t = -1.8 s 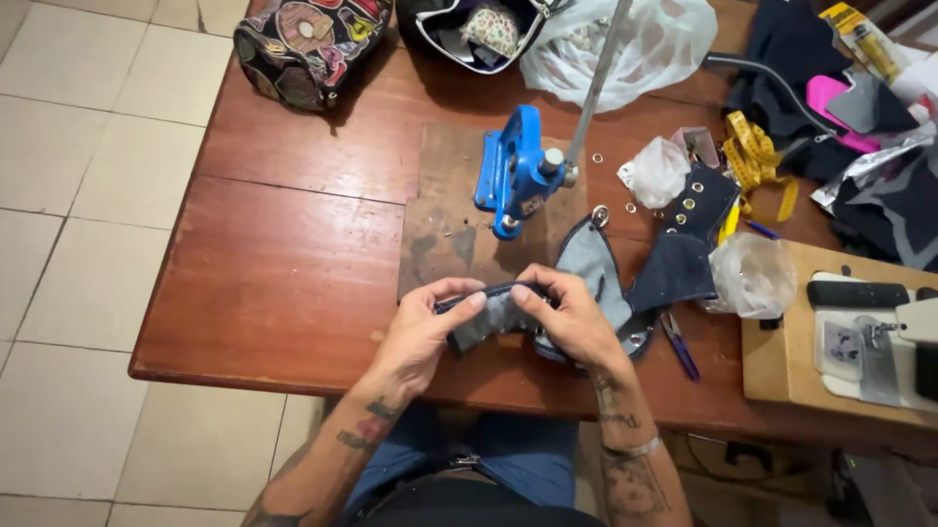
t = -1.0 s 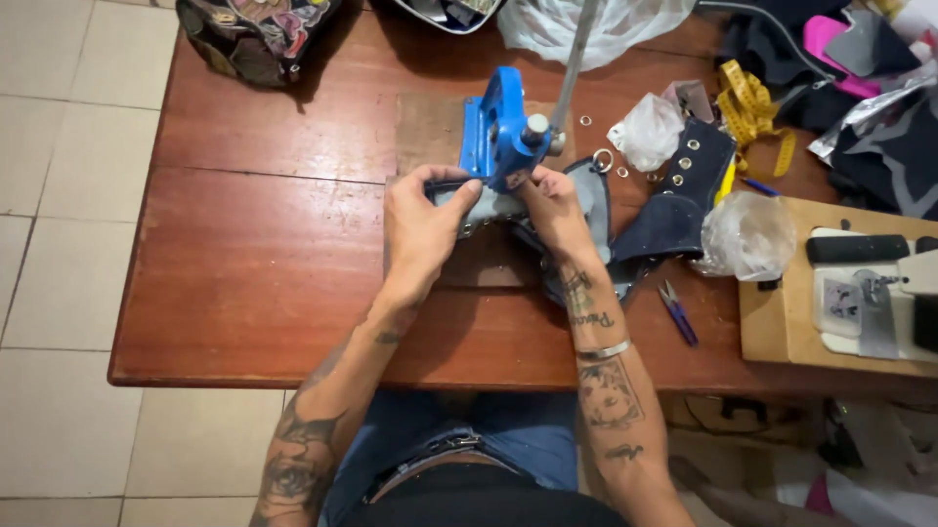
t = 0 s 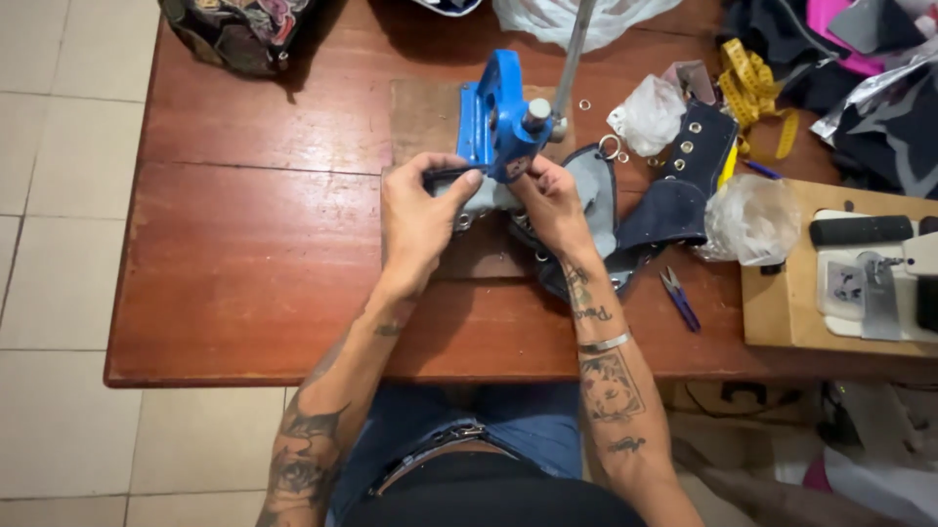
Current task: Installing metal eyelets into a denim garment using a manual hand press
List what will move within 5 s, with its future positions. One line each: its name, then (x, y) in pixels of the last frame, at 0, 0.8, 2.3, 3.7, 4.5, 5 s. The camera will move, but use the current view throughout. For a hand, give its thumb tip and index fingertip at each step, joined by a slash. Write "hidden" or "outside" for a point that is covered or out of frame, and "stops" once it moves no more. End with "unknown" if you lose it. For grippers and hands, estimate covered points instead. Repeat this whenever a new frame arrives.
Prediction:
denim garment with eyelets: (598, 242) (597, 240) (593, 239) (572, 241) (548, 252) (552, 256)
small metal washer ring: hidden hidden hidden (571, 114) (503, 181) (495, 182)
left hand: (478, 178)/(466, 161) (482, 177)/(464, 160) (493, 192)/(488, 171) stops
right hand: (504, 168)/(499, 172) (504, 170)/(499, 177) (500, 170)/(499, 177) (567, 117)/(571, 108) (502, 179)/(512, 177) (490, 191)/(501, 173)

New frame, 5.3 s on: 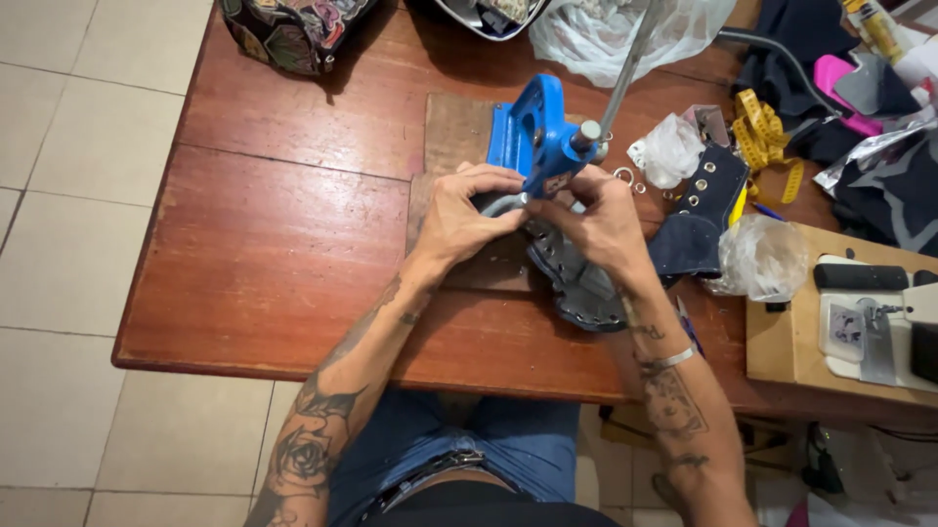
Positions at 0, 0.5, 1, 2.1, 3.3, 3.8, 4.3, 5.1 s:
denim garment with eyelets: (579, 278) (600, 265) (615, 269) (683, 289) (674, 271) (674, 278) (661, 314) (666, 343)
metal lever of blue hand press: (642, 38) (642, 38) (642, 38) (642, 38) (642, 38) (642, 38) (670, 84) (786, 276)
left hand: (525, 212)/(526, 189) (522, 216)/(528, 190) (494, 184)/(484, 164) (526, 197)/(528, 184) (525, 196)/(522, 186) (521, 198)/(521, 187) (523, 200)/(524, 187) (510, 204)/(514, 185)
right hand: (529, 210)/(536, 192) (530, 210)/(540, 194) (523, 213)/(536, 192) (532, 205)/(544, 156) (528, 198)/(531, 182) outside/(673, 13) unknown

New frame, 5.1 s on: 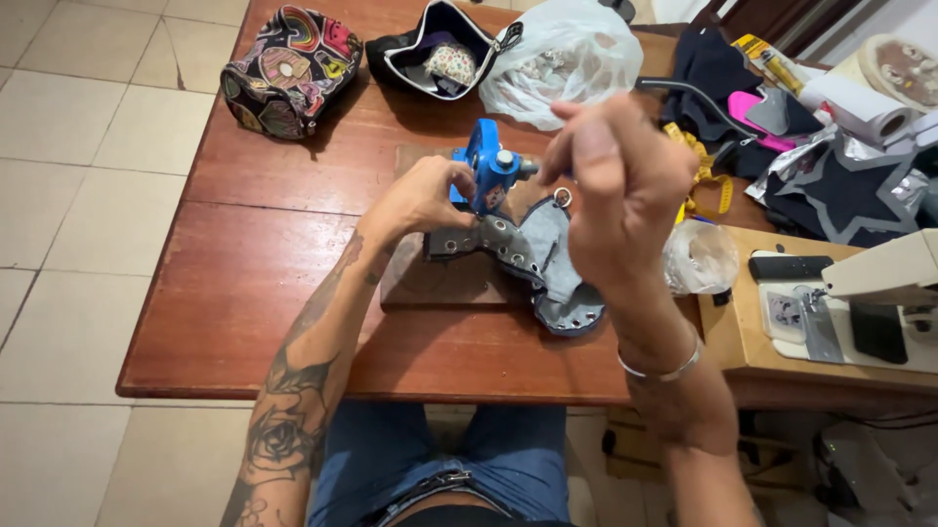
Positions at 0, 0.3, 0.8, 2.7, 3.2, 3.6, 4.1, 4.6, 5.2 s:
denim garment with eyelets: (548, 266) (541, 273) (518, 233) (544, 251) (544, 251) (544, 251) (545, 273) (545, 267) (568, 290)
metal lever of blue hand press: (554, 164) (529, 184) (516, 171) hidden hidden (545, 185) (547, 78) (544, 108) (544, 108)
left hand: (469, 222)/(471, 207) (456, 200)/(456, 169) (453, 227)/(457, 222) (522, 154)/(519, 143) (529, 155)/(516, 148) (513, 149)/(507, 134) (454, 180)/(451, 166) (467, 207)/(463, 207) (467, 311)/(458, 289)
right hand: (591, 126)/(552, 171) (566, 205)/(537, 251) (562, 265)/(568, 289) unknown

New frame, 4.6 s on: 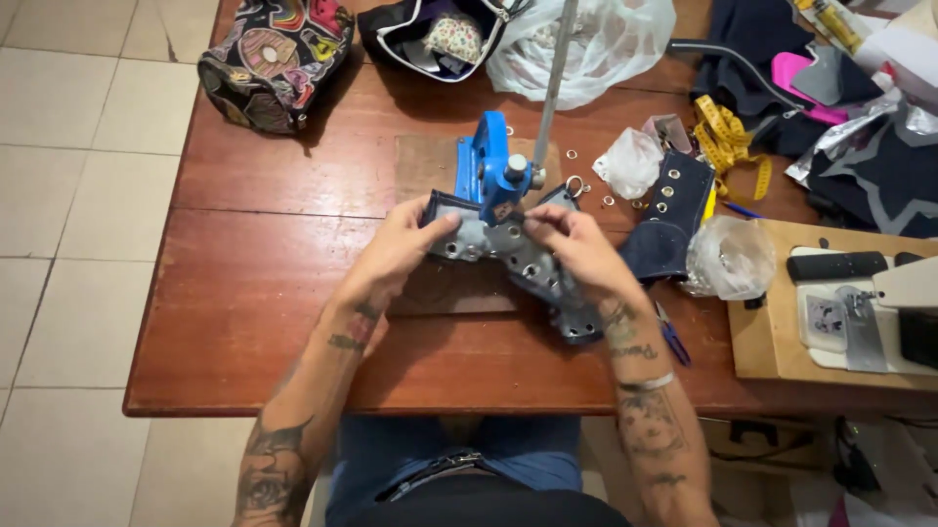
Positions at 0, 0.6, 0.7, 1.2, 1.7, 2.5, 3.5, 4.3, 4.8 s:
denim garment with eyelets: (554, 275) (579, 296) (579, 294) (580, 317) (576, 309) (574, 307) (548, 331) (573, 328) (573, 327)
left hand: (467, 215)/(464, 213) (470, 327)/(461, 300) (472, 330)/(462, 303) (484, 347)/(464, 332) (484, 344)/(460, 333) (492, 344)/(478, 340) (430, 337)/(432, 331) (462, 403)/(474, 362) (423, 436)/(432, 376)
right hand: (522, 232)/(515, 223) (513, 323)/(510, 313) (513, 322)/(511, 313) (490, 350)/(503, 351) (502, 337)/(514, 337) (506, 352)/(504, 347) (523, 341)/(522, 306) (496, 423)/(489, 363) (501, 447)/(504, 376)

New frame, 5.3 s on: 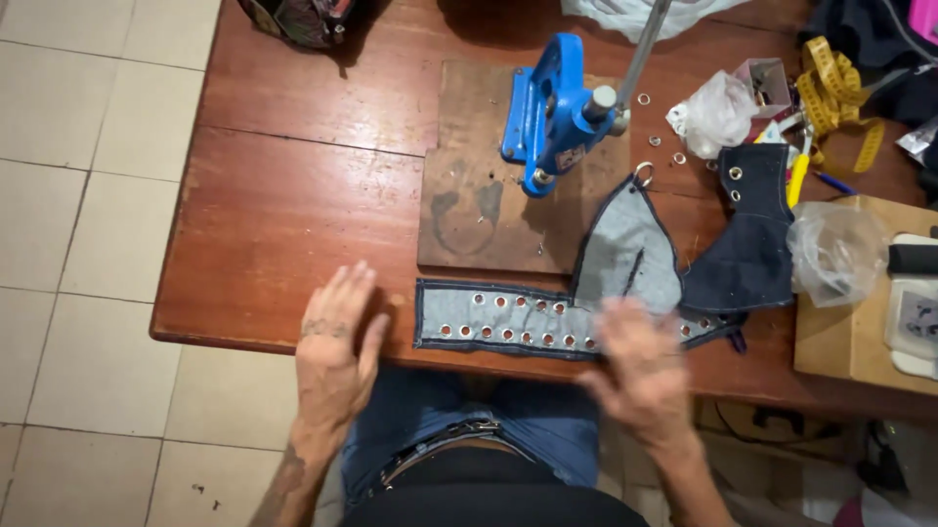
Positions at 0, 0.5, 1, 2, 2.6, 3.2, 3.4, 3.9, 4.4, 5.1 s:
denim garment with eyelets: (623, 285) (623, 285) (623, 285) (617, 301) (626, 302) stops
purple thread snips: (736, 340) (748, 343) (771, 366) (526, 336) (489, 331) (484, 328) (482, 326) (494, 324) (502, 327) (502, 323)
left hand: (386, 320)/(376, 277) (395, 314)/(386, 288) (392, 318)/(385, 286) (446, 308)/(433, 282) (440, 307)/(425, 284) (443, 308)/(423, 288) (447, 308)/(424, 290) (443, 304)/(421, 286) (464, 306)/(441, 287) (471, 304)/(450, 281)
right hand: (584, 373)/(606, 314) (744, 360)/(759, 346) (766, 385)/(793, 373) (524, 338)/(526, 325) (476, 329)/(493, 326) (476, 328)/(495, 328) (475, 325)/(492, 328) (484, 327)/(495, 320) (501, 328)/(506, 311) (509, 324)/(512, 306)

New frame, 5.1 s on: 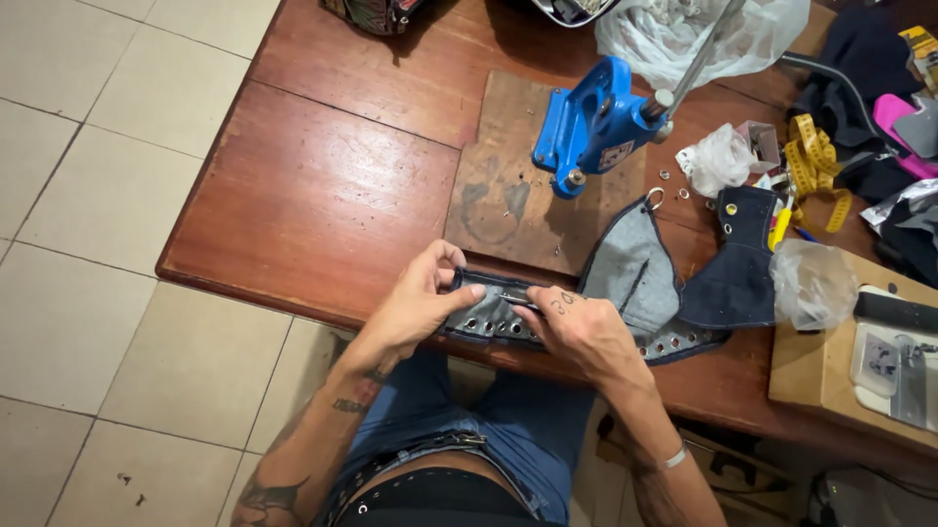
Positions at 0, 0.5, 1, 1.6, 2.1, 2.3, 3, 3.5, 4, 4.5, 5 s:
denim garment with eyelets: (633, 307) (633, 307) (642, 302) (623, 305) (625, 309) (624, 309) (625, 308) (579, 284) (590, 288) (591, 292) (574, 279)
purple thread snips: (522, 302) (518, 300) (509, 297) (542, 315) (516, 326) (515, 324) (710, 364) (727, 347) stops
small metal eyelet: hidden hidden hidden hidden hidden hidden hidden hidden hidden (784, 286) (614, 177)
left hand: (482, 291)/(464, 269) (481, 294)/(462, 272) (482, 292)/(462, 266) (484, 288)/(457, 272) (490, 301)/(462, 288) (489, 301)/(462, 289) (478, 282)/(451, 260) (422, 257)/(388, 241) (426, 258)/(392, 241) stops
right hand: (521, 310)/(525, 294) (520, 308)/(525, 294) (518, 303)/(521, 288) (524, 322)/(532, 305) (502, 327)/(518, 316) (502, 324)/(514, 318) (699, 347)/(709, 355) (780, 339)/(789, 321) (778, 293)/(770, 293) (791, 295)/(796, 289) (609, 194)/(621, 179)

